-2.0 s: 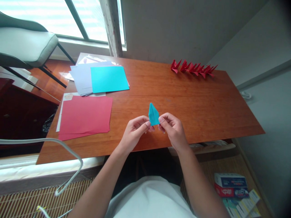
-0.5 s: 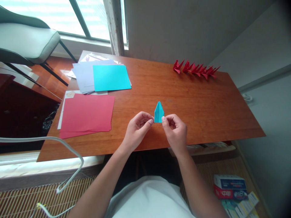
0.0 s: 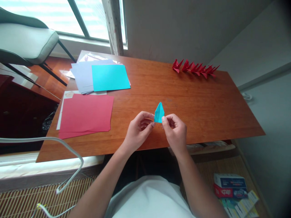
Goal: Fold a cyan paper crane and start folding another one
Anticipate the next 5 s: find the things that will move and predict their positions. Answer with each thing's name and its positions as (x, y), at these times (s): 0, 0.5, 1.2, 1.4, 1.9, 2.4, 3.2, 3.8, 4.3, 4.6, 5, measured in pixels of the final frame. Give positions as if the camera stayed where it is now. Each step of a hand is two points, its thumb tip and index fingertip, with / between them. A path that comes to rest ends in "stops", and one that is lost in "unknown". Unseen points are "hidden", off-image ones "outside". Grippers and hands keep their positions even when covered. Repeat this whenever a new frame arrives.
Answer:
cyan paper crane: (160, 114) (159, 114) (159, 114) (159, 114) (158, 114) (159, 114) (156, 115) (155, 114) (160, 123) stops
left hand: (157, 124)/(153, 120) (157, 124)/(152, 120) (156, 124)/(154, 120) (156, 124)/(155, 121) (157, 124)/(156, 122) (155, 121)/(153, 113) (155, 120)/(154, 124) (157, 124)/(157, 125) (158, 127)/(160, 126) (160, 130)/(163, 129) (160, 129)/(157, 136)
right hand: (162, 118)/(163, 124) (162, 118)/(163, 125) (162, 119)/(162, 125) (162, 118)/(162, 124) (163, 118)/(162, 124) (162, 118)/(162, 124) (160, 120)/(160, 126) (157, 120)/(157, 122) (156, 125)/(144, 120) (158, 126)/(145, 125) (162, 119)/(151, 123)

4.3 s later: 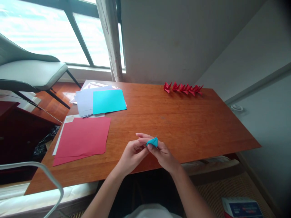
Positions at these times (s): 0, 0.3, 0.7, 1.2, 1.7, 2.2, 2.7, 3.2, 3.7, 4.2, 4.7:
cyan paper crane: (154, 142) (156, 143) (155, 144) (154, 143) (154, 142) (153, 142) (152, 139) (152, 138) (148, 135) stops
left hand: (152, 147)/(155, 146) (154, 150)/(157, 148) (154, 149)/(152, 156) (154, 149)/(154, 153) (154, 148)/(154, 150) (153, 147)/(152, 150) (151, 146)/(152, 148) (151, 145)/(151, 147) (149, 141)/(149, 143) stops
right hand: (149, 146)/(138, 141) (150, 147)/(139, 146) (154, 139)/(145, 143) (153, 137)/(154, 146) (153, 138)/(156, 146) (153, 138)/(154, 142) (153, 136)/(154, 143) (155, 132)/(153, 138) (153, 133)/(151, 136) (152, 136)/(150, 138) (152, 137)/(151, 135)

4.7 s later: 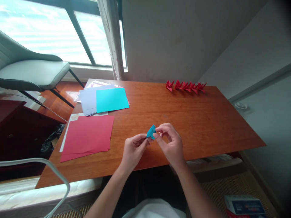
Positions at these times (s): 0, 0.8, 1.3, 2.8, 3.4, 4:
left hand: (153, 139)/(152, 140) (147, 136)/(148, 135) (149, 137)/(151, 133) (152, 140)/(154, 138) (153, 133)/(152, 138) (152, 131)/(151, 137)
right hand: (155, 134)/(155, 133) (151, 144)/(145, 144) (152, 135)/(153, 134) (155, 136)/(153, 137) (155, 134)/(154, 134) (155, 134)/(156, 137)

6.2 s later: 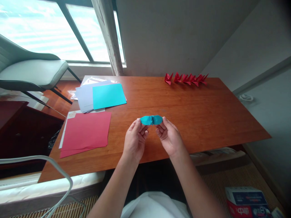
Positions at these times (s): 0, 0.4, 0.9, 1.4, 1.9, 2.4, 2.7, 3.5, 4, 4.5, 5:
cyan paper crane: (152, 121) (151, 121) (150, 120) (149, 120) (151, 122) (152, 123) (151, 127) (152, 124) (151, 125) (153, 129) (153, 129)
left hand: (142, 119)/(141, 121) (141, 119)/(141, 121) (136, 119)/(137, 121) (136, 120)/(138, 122) (139, 123)/(136, 123) (147, 126)/(145, 125) (151, 126)/(150, 127) (146, 125)/(146, 128) (145, 125)/(146, 130) (147, 128)/(145, 133) (147, 128)/(145, 133)
right hand: (162, 116)/(161, 119) (162, 117)/(161, 119) (163, 117)/(161, 118) (162, 117)/(162, 120) (164, 118)/(163, 120) (159, 120)/(158, 120) (158, 122)/(158, 122) (162, 120)/(162, 123) (163, 121)/(161, 124) (162, 122)/(161, 127) (163, 122)/(162, 127)

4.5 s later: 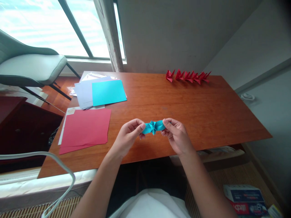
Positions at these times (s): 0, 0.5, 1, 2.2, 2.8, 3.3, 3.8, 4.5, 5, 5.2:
left hand: (147, 125)/(145, 131) (148, 126)/(145, 131) (146, 127)/(144, 132) (147, 127)/(146, 128) (146, 123)/(143, 125) (150, 126)/(145, 125) (147, 124)/(142, 124) stops
right hand: (163, 120)/(162, 125) (164, 120)/(163, 125) (165, 122)/(163, 127) (167, 119)/(165, 123) (169, 118)/(169, 120) (160, 121)/(164, 120) (162, 122)/(164, 120) (166, 117)/(165, 120) stops

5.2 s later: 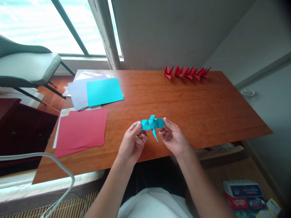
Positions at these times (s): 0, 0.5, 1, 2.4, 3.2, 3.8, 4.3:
cyan paper crane: (153, 124) (153, 124) (153, 122) (151, 119) (148, 121) (148, 117) (153, 123)
left hand: (142, 123)/(140, 124) (142, 123)/(140, 124) (141, 121)/(139, 122) (135, 121)/(136, 120) (130, 117)/(130, 120) (130, 118)/(131, 118) (134, 119)/(133, 121)
right hand: (164, 118)/(163, 121) (163, 118)/(162, 121) (163, 116)/(164, 119) (161, 115)/(162, 115) (164, 112)/(163, 114) (161, 114)/(164, 112) (167, 115)/(171, 118)

